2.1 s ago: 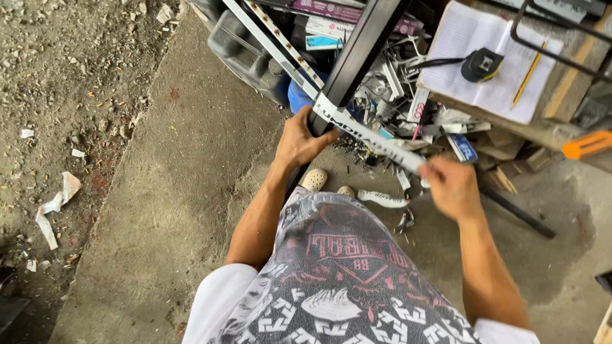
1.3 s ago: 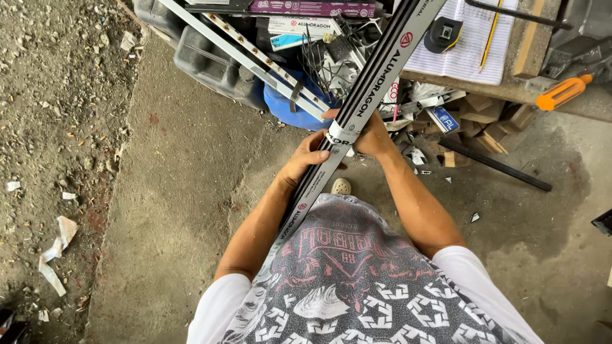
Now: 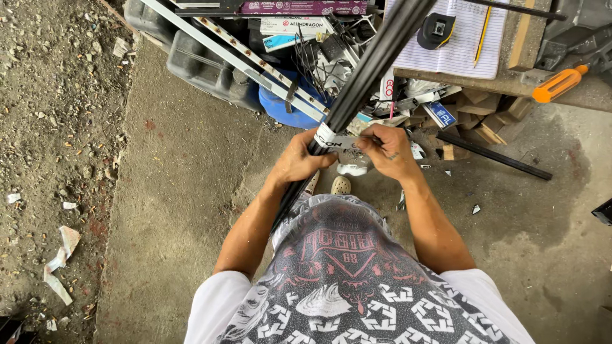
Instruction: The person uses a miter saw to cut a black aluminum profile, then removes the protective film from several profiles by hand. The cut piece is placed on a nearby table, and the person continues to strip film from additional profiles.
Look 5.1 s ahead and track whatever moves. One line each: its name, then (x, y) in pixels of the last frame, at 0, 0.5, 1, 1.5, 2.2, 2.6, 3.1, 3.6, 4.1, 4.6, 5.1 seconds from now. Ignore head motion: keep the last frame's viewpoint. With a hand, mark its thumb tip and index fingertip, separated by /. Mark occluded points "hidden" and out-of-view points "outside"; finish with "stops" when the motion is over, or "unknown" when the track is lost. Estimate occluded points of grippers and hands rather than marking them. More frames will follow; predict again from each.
bundle of black aluminum profiles: (349, 100) (364, 113) (382, 74) (378, 80) (317, 66) (292, 69) (366, 129) (381, 82) (382, 82) (343, 59) (392, 100)
white printed film strip: (337, 141) (337, 148) (335, 128) (332, 129) (316, 129) (339, 133) (339, 156) (315, 127) (276, 182) (367, 166) (352, 137)
left hand: (335, 158)/(336, 140) (321, 159)/(347, 166) (346, 155)/(328, 119) (347, 144)/(320, 111) (318, 111)/(299, 97) (302, 118)/(285, 99) (342, 183)/(357, 166) (361, 140)/(337, 95) (355, 133)/(344, 94) (334, 105)/(321, 83) (356, 126)/(358, 125)
right hand: (354, 141)/(357, 142) (355, 157)/(340, 129) (338, 134)/(346, 117) (335, 125)/(339, 119) (341, 169)/(355, 182) (389, 166)/(391, 171) (293, 136)/(292, 135) (336, 161)/(346, 137) (320, 176)/(321, 142) (390, 204)/(387, 191) (375, 85)/(369, 81)

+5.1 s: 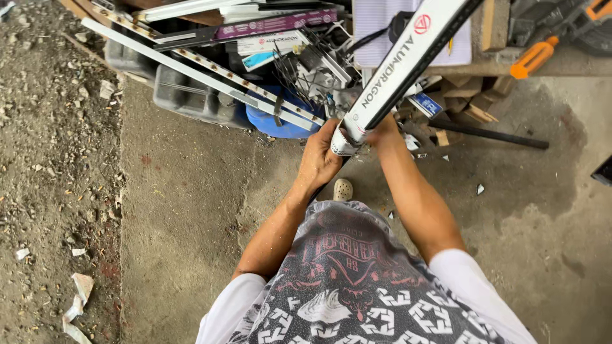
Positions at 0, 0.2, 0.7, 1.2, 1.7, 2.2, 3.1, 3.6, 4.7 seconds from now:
bundle of black aluminum profiles: (376, 100) (384, 104) (408, 104) (438, 93) (396, 86) (400, 82) (381, 47) (381, 64) (413, 59)
white printed film strip: (344, 141) (351, 139) (365, 142) (356, 105) (363, 123) (367, 124) (362, 89) (381, 100) (407, 80)
left hand: (345, 131)/(347, 129) (352, 138)/(347, 129) (373, 147)/(368, 124) (386, 149)/(376, 130) (373, 123)/(356, 99) (372, 115)/(361, 105) (356, 91)/(360, 60) (368, 104)/(356, 68) (369, 83)/(374, 73)
right hand: (358, 88)/(351, 84) (343, 80)/(346, 69) (444, 66)/(446, 57) (360, 115)/(359, 80) (380, 133)/(382, 124) (379, 141)/(384, 123) (333, 109)/(337, 99) (366, 125)/(374, 109) (403, 130)/(394, 126)

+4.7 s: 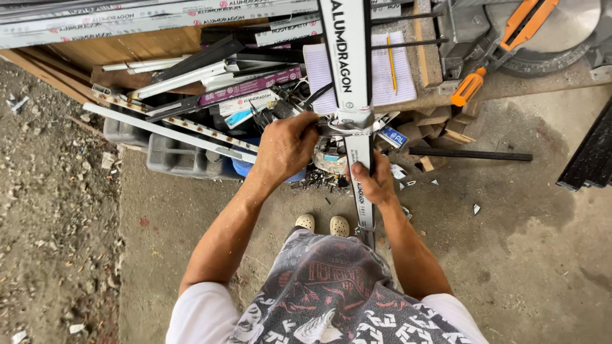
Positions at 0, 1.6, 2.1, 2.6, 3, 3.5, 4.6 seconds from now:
bundle of black aluminum profiles: (354, 105) (340, 120) (361, 140) (360, 164) (417, 144) (425, 129) (410, 84)
white printed film strip: (342, 125) (351, 147) (368, 171) (369, 201) (391, 174) hidden hidden
left hand: (310, 132)/(314, 122) (210, 181)/(201, 165) unknown
right hand: (356, 166)/(352, 163) (348, 180)/(355, 167) (355, 187)/(379, 173) (351, 198)/(374, 185) (365, 176)/(375, 169) (479, 156)/(473, 141) (515, 65)/(513, 60)

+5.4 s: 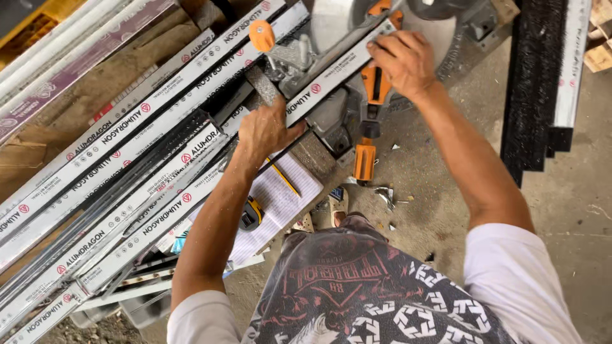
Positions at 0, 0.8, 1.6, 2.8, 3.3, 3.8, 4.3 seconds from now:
bundle of black aluminum profiles: (206, 182) (215, 182) (227, 147) (229, 150) (222, 161) (236, 154) (226, 159)
white printed film strip: hidden (240, 159) (261, 122) (267, 122) (259, 128) (261, 131) (246, 137)
left hand: (304, 124)/(277, 109) (320, 117)/(293, 106) (227, 173)/(198, 157) (199, 196)/(186, 189) (197, 191)/(183, 179) (250, 188)/(228, 163) (324, 101)/(284, 100)
right hand: (363, 59)/(365, 43) (375, 58)/(376, 48) (376, 43)/(374, 33) (362, 55)/(351, 35) (375, 42)/(378, 26) (380, 28)/(378, 23) (372, 35)/(374, 21)

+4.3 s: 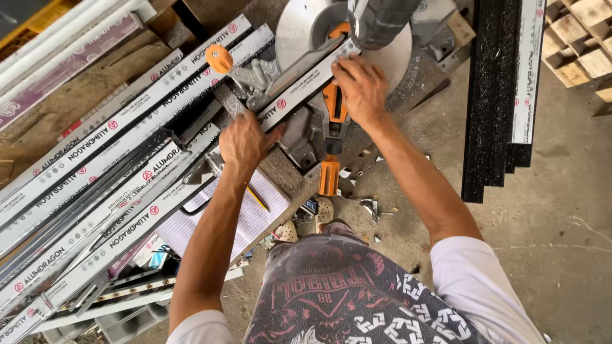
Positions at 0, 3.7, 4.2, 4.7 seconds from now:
bundle of black aluminum profiles: (186, 186) (168, 202) (196, 158) (172, 186)
gray and orange miter saw: (349, 53) hidden hidden (362, 95)
left hand: (286, 128)/(249, 126) (281, 131)/(250, 131) (269, 133)/(242, 130) (268, 132)/(240, 131)

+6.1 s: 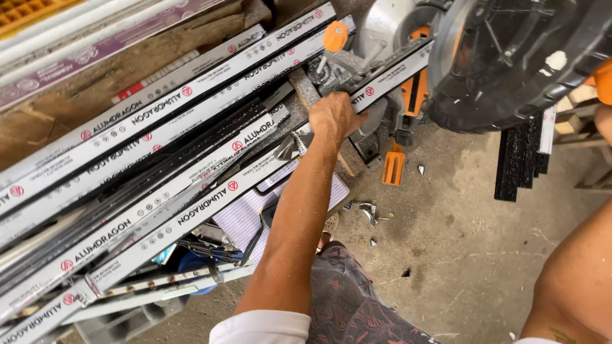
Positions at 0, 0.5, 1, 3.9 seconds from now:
bundle of black aluminum profiles: (251, 175) (245, 176) (241, 175) (229, 173)
gray and orange miter saw: (469, 62) (475, 79) (477, 80) (421, 109)
left hand: (371, 114)/(342, 112) (373, 113)/(339, 112) (368, 113)/(337, 113) (349, 115)/(320, 110)
right hand: (561, 83)/(582, 57) (568, 104)/(588, 85) (565, 109)/(585, 94) (489, 135)/(497, 135)

